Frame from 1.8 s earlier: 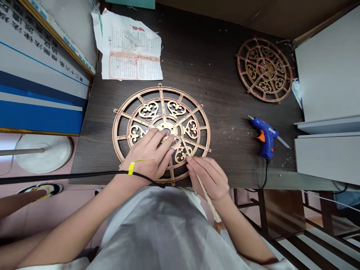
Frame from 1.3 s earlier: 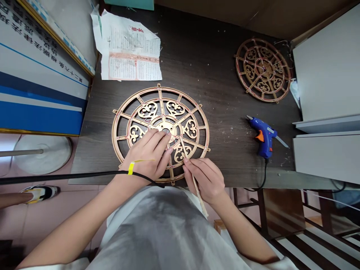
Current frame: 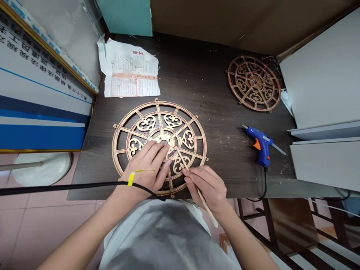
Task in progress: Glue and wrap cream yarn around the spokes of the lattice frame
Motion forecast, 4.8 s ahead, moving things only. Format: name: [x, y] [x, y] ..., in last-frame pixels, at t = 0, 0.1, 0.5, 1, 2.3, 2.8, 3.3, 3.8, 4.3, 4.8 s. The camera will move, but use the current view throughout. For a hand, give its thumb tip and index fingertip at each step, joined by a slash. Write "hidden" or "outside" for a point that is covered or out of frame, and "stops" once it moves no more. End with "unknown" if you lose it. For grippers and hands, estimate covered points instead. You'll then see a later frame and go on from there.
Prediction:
left hand: [168, 161]/[170, 146] [167, 161]/[169, 146] [168, 161]/[171, 146] [161, 159]/[165, 151] [152, 158]/[149, 158] [149, 153]/[149, 153] [156, 155]/[156, 156] [160, 153]/[159, 155] [159, 153]/[163, 152] [157, 153]/[159, 155]

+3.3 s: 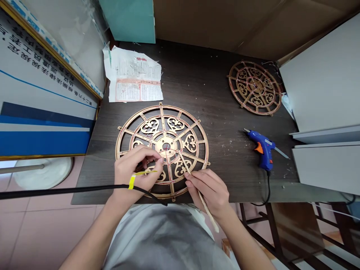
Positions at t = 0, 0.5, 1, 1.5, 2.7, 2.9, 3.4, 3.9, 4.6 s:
left hand: [160, 160]/[160, 161] [164, 157]/[163, 160] [163, 157]/[167, 157] [161, 158]/[163, 160] [160, 158]/[163, 161] [161, 158]/[161, 161] [152, 162]/[151, 175] [106, 146]/[102, 163] [103, 147]/[113, 146]

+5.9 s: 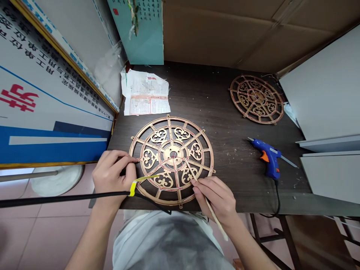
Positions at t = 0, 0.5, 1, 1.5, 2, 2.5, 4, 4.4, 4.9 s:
left hand: [130, 162]/[138, 163] [126, 158]/[135, 152] [136, 161]/[139, 155] [137, 168]/[145, 171] [137, 166]/[145, 169] [136, 166]/[144, 168] [176, 172]/[181, 162] stops

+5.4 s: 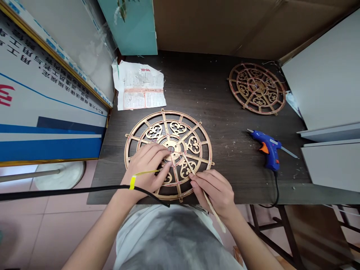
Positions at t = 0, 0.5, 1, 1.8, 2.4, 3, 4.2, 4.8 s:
left hand: [170, 163]/[172, 155] [165, 158]/[163, 158] [164, 158]/[162, 160] [167, 159]/[164, 162] [166, 157]/[167, 158] [164, 158]/[166, 160] [166, 158]/[165, 160] [164, 158]/[163, 162]

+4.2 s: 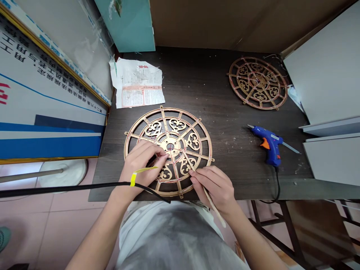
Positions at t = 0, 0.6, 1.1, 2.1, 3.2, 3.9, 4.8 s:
left hand: [165, 155]/[164, 157] [164, 156]/[162, 159] [163, 154]/[162, 158] [168, 155]/[170, 154] [171, 152]/[174, 150] [173, 151]/[173, 150] [175, 151]/[177, 150]

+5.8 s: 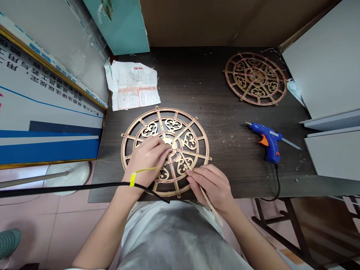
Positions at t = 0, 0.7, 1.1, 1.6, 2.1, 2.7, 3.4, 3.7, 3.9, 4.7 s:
left hand: [171, 150]/[172, 150] [177, 155]/[175, 162] [166, 145]/[172, 140] [169, 172]/[158, 183] [149, 159]/[154, 158] [180, 167]/[171, 173] [177, 162]/[179, 153] stops

